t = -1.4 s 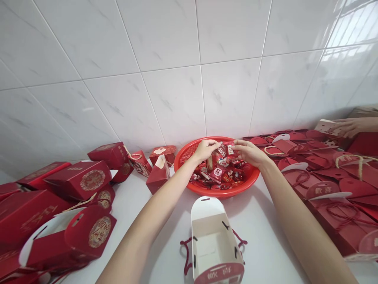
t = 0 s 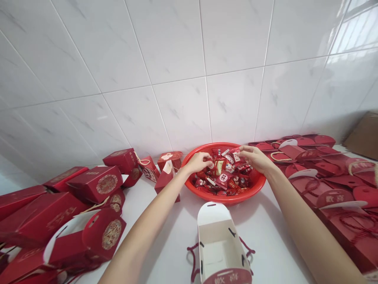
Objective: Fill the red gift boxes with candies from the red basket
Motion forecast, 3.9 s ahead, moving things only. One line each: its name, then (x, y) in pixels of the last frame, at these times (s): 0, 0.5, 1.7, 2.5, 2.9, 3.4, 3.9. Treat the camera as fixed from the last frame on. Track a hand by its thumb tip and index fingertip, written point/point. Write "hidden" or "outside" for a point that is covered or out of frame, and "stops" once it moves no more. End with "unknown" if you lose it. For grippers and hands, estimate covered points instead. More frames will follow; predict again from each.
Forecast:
red gift box with white interior and dark red cords: (221, 248) (221, 248) (226, 266) (222, 252) (219, 250) (218, 254) (220, 251)
red candy packet with white label: (237, 155) (229, 153) (221, 245) hidden hidden hidden hidden
red candy packet with round white emblem: (209, 163) (201, 176) (208, 281) (208, 281) hidden hidden hidden
left hand: (212, 164)/(212, 166) (209, 171)/(209, 164) (193, 231)/(188, 249) (209, 248)/(214, 230) (219, 251)/(215, 209) (218, 245)/(205, 236) (225, 261)/(198, 259)
right hand: (234, 154)/(239, 153) (229, 154)/(231, 153) (217, 236)/(228, 244) (222, 260)/(223, 256) outside/(215, 257) (228, 282)/(221, 269) (242, 246)/(234, 228)

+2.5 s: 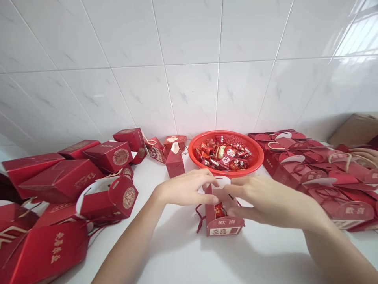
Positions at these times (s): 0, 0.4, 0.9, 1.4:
left hand: (219, 201)/(221, 193) (226, 204)/(221, 179) (224, 203)/(213, 197) (230, 210)/(208, 210)
right hand: (230, 208)/(229, 207) (225, 231)/(223, 208) (231, 224)/(226, 217) (243, 203)/(235, 193)

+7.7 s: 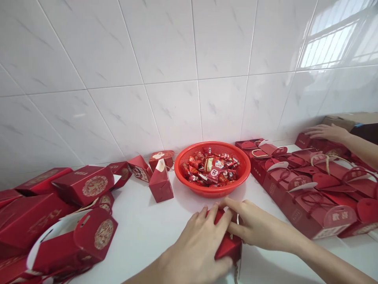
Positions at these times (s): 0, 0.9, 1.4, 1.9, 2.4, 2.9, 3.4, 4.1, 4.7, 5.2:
red gift box with gold rope handles: (227, 237) (209, 227) stops
left hand: (230, 268)/(232, 216) (195, 168)/(201, 169) (195, 176)/(201, 172) (196, 161)/(201, 157) (207, 176)/(206, 174) (198, 169)/(199, 166) (209, 179)/(206, 180) (198, 171)/(204, 172) (195, 161)/(201, 159) (194, 157)/(200, 155)
right hand: (227, 223)/(223, 220) (215, 177)/(210, 170) (224, 167)/(220, 166) unknown

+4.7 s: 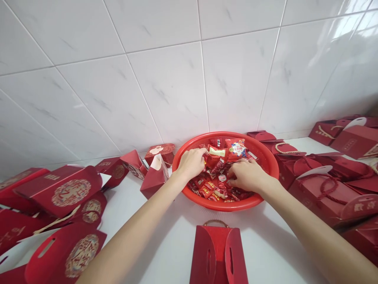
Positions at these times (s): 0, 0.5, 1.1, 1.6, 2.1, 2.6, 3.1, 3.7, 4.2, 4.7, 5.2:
left hand: (200, 158)/(208, 155) (199, 152)/(207, 149) (199, 161)/(207, 164) (210, 183)/(214, 182) (220, 160)/(222, 155) (220, 153)/(220, 151) (219, 152)/(216, 156) (202, 141)/(204, 144) (204, 155)/(204, 155) (207, 159)/(207, 161) (207, 155)/(206, 158)
right hand: (231, 182)/(230, 179) (230, 175)/(231, 170) (228, 183)/(226, 187) (229, 179)/(228, 185) (224, 166)/(222, 166) (221, 157)/(224, 164) (223, 154)/(225, 162) (228, 150)/(232, 160) (228, 154)/(231, 163) (226, 159)/(231, 167) (228, 158)/(232, 166)

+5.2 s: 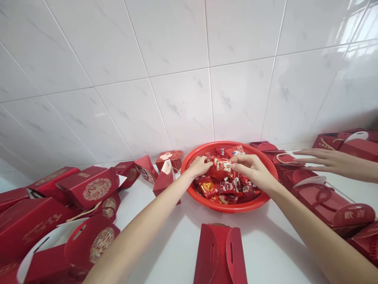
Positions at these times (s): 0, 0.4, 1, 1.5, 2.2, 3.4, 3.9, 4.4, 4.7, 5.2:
small red gift box with gold emblem: (263, 148) (263, 148) (263, 148) (263, 148) (263, 148) (263, 148) (264, 151) (313, 160) (311, 156) (311, 156)
red gift box with white flap and dark red cords: (330, 207) (330, 207) (330, 207) (333, 205) (346, 213) hidden hidden hidden hidden hidden
red gift box with dark red cords: (365, 248) (365, 248) (365, 248) outside outside hidden hidden hidden hidden hidden
left hand: (212, 163)/(211, 166) (213, 152)/(211, 159) (216, 166)/(210, 163) (217, 165)/(211, 163) (217, 164)/(211, 162) (216, 166)/(211, 165) (215, 168)/(210, 166) (208, 156)/(207, 148) (207, 164)/(211, 160) (217, 161)/(218, 152)
right hand: (230, 165)/(234, 172) (234, 164)/(238, 170) (237, 155)/(235, 156) (282, 193)/(277, 178) (356, 239)/(369, 194) (303, 172)/(294, 156) (261, 154)/(266, 149) (305, 153)/(311, 148) (262, 139)/(264, 128) (238, 193)/(225, 181)

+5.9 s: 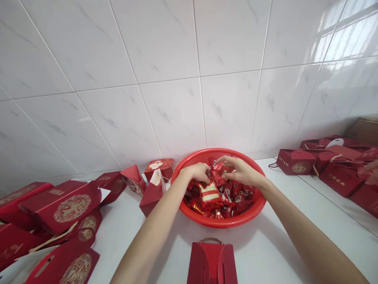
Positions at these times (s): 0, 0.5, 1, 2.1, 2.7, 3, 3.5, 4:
small dark red wrapped candy: (219, 170) (219, 164) (217, 160) hidden hidden hidden hidden hidden
left hand: (206, 185)/(208, 181) (220, 162)/(220, 163) (217, 160)/(216, 161) (213, 189)/(221, 188) (225, 217)/(221, 208) (214, 190)/(219, 188) (206, 181)/(214, 179) (214, 189)/(215, 184)
right hand: (223, 176)/(216, 167) (220, 167)/(218, 166) (220, 163)/(218, 163) (229, 183)/(226, 183) (235, 190)/(235, 194) (237, 186)/(236, 190) (236, 186)/(235, 190) (233, 190)/(234, 193)

